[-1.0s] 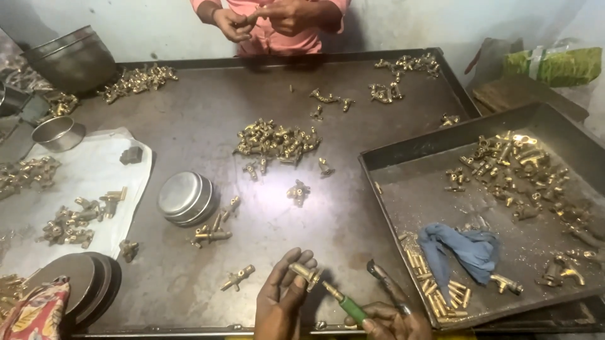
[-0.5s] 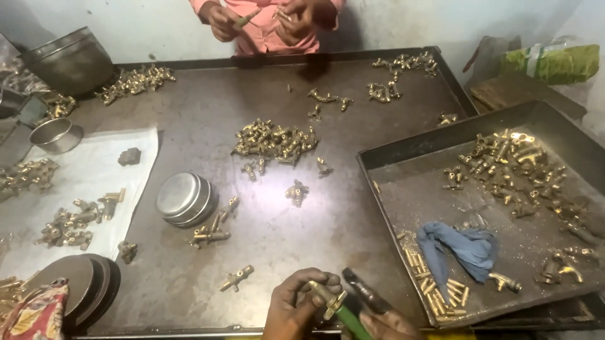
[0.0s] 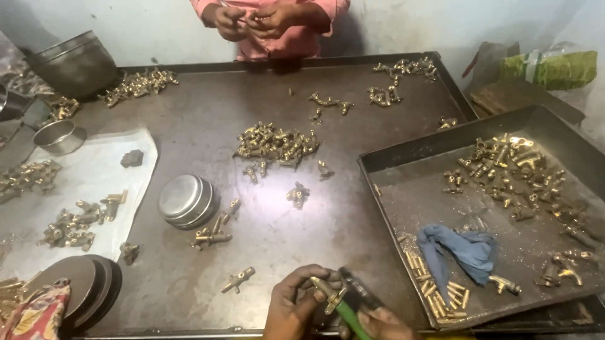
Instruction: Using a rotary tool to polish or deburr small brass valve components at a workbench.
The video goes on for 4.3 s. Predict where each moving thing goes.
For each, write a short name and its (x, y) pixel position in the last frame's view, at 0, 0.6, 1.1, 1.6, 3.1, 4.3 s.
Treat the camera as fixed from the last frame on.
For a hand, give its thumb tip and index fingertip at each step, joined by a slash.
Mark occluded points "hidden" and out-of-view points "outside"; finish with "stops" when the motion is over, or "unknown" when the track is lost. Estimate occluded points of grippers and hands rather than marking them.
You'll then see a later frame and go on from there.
green-handled tool: (349, 316) (347, 320) (348, 313) (351, 316) (366, 310) (351, 287)
small brass valve: (328, 293) (325, 294) (292, 273) (326, 300) hidden hidden
small brass valve: (300, 195) (300, 195) (300, 195) (300, 195) (300, 195) (331, 264)
left hand: (324, 291)/(324, 274) (320, 291)/(320, 273) (287, 272)/(284, 253) (323, 298)/(323, 284) (193, 218)/(195, 206) (326, 282)/(340, 261)
right hand: (354, 313)/(368, 269) (357, 313)/(348, 277) (361, 312)/(361, 289) (359, 313)/(370, 265) (374, 326)/(387, 276) (357, 296)/(372, 249)

